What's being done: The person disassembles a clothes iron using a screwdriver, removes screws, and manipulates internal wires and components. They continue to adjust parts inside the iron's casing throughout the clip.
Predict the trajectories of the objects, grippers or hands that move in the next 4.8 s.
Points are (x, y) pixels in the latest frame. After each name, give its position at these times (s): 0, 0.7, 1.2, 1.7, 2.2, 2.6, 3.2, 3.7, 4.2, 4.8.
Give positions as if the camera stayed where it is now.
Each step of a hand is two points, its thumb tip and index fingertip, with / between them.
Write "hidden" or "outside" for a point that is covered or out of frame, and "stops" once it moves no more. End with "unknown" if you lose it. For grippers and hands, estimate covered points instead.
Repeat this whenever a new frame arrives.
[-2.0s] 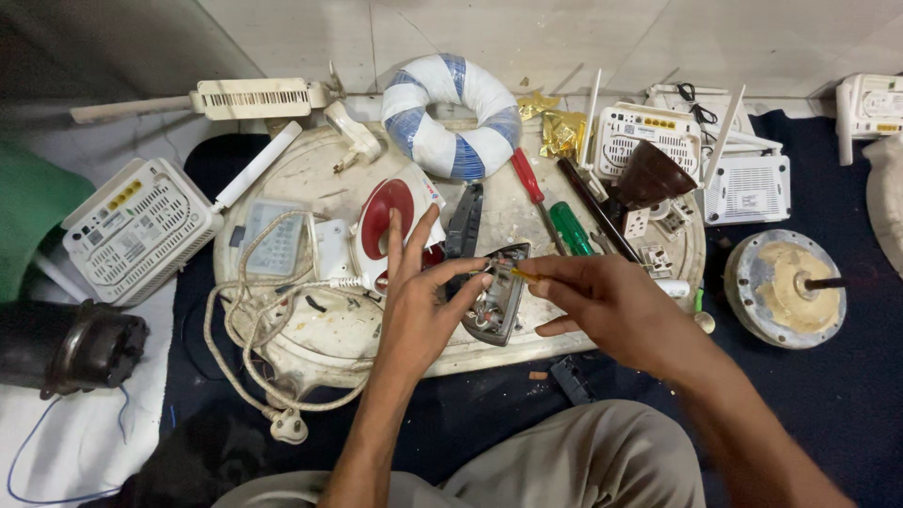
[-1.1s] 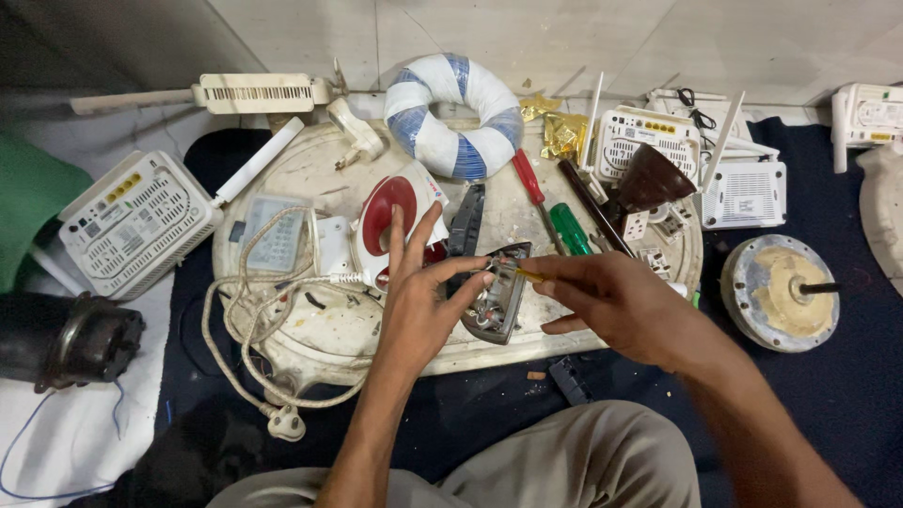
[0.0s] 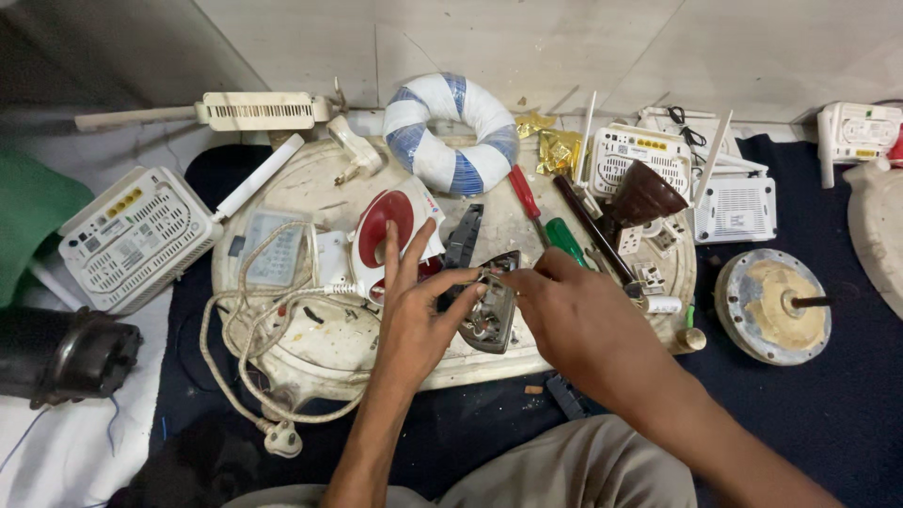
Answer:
metal iron soleplate with wiring: (491, 306) (486, 304) (483, 305) (482, 299) (481, 301) (483, 303) (484, 300) (478, 294) (490, 295) (490, 295)
left hand: (483, 293)/(480, 270) (485, 298)/(464, 279) (517, 341)/(468, 277) (511, 330)/(466, 279) (506, 331)/(470, 278) (509, 334)/(467, 282) (512, 327)/(470, 286) (519, 335)/(469, 278) (516, 323)/(471, 280) (517, 321)/(473, 280)
right hand: (525, 302)/(507, 276) (503, 291)/(507, 284) (503, 280)/(508, 282) (501, 282)/(511, 274) (517, 303)/(512, 288) (501, 307)/(503, 284) (504, 280)/(528, 284) (512, 310)/(521, 301) (514, 283)/(520, 271) (509, 273)/(535, 283)

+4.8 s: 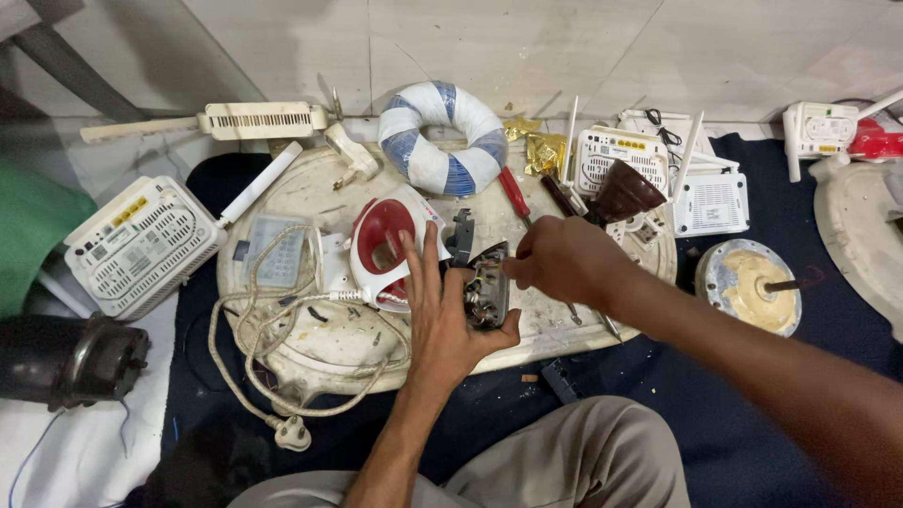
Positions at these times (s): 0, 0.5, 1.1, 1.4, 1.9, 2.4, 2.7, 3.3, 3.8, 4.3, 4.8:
right hand: (504, 268)/(529, 277) (522, 292)/(532, 283) (520, 287)/(522, 272) (525, 280)/(535, 273) (529, 295)/(566, 289) (527, 285)/(539, 270) (521, 281)/(534, 264) (511, 276)/(540, 269) (526, 291)/(553, 288) (523, 283)/(518, 262) (525, 270)/(522, 247)

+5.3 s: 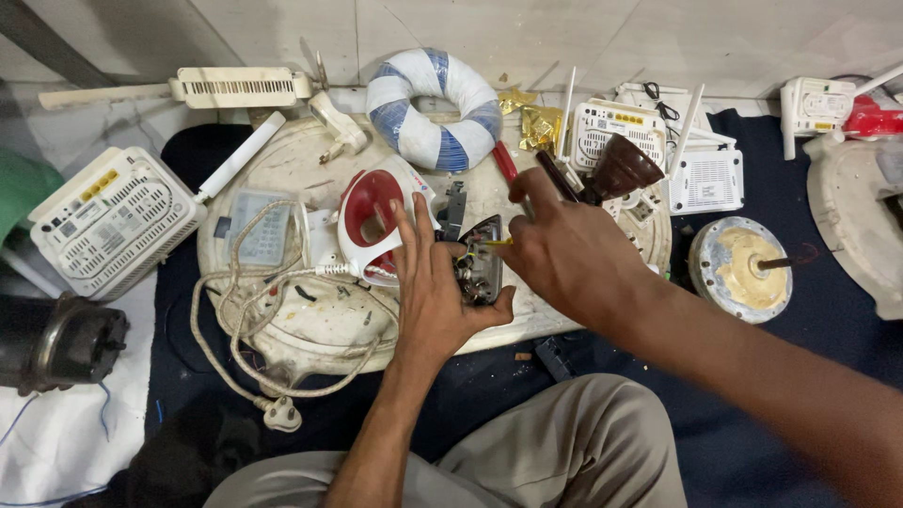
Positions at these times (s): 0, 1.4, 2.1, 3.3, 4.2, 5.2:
small yellow screwdriver: (504, 243) (498, 244) (504, 250) (500, 244) (501, 248) (510, 223)
left hand: (510, 291)/(458, 250) (508, 290)/(455, 250) (508, 294)/(454, 249) (508, 289)/(454, 252) (506, 287)/(451, 250) (467, 263)/(450, 254)
right hand: (504, 249)/(525, 239) (529, 248)/(511, 225) (507, 271)/(526, 236) (507, 245)/(512, 211) (502, 252)/(513, 224) (472, 242)/(503, 219)

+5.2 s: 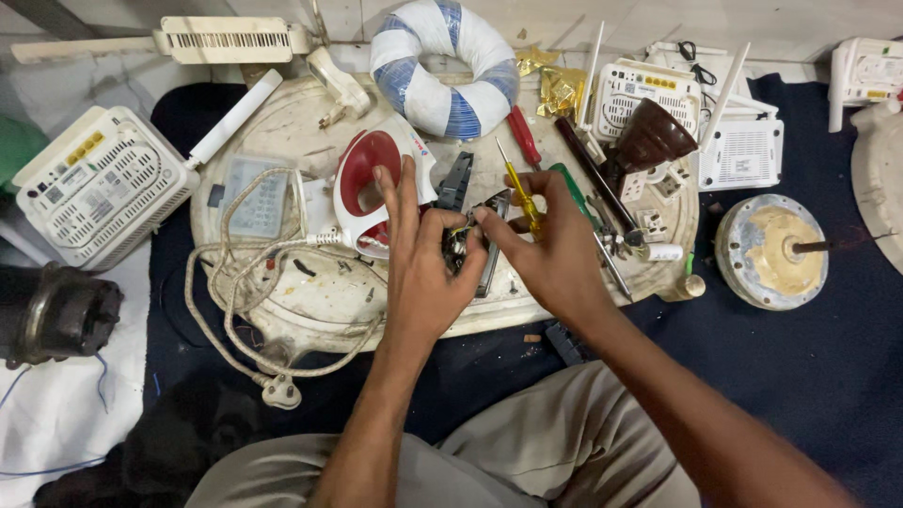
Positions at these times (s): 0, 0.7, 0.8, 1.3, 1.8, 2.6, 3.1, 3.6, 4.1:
metal iron soleplate with wiring: (483, 246) (480, 252) (478, 250) (478, 247) (474, 243) (471, 236) stops
red and white iron body: (377, 183) (380, 182) (379, 182) (385, 184) (388, 181) (395, 176) (392, 175) (391, 175) (385, 172)
left hand: (475, 237)/(458, 227) (471, 221)/(462, 212) (469, 222)/(461, 213) (462, 222)/(454, 211) (453, 222)/(444, 219) (457, 223)/(453, 208) (451, 216)/(442, 209) (451, 214)/(440, 215) (431, 217)/(424, 212)
right hand: (482, 214)/(516, 190) (485, 214)/(509, 192) (485, 212)/(513, 186) (491, 205)/(515, 175) (494, 197)/(518, 174) (492, 196)/(522, 175) (492, 195)/(520, 173) stops

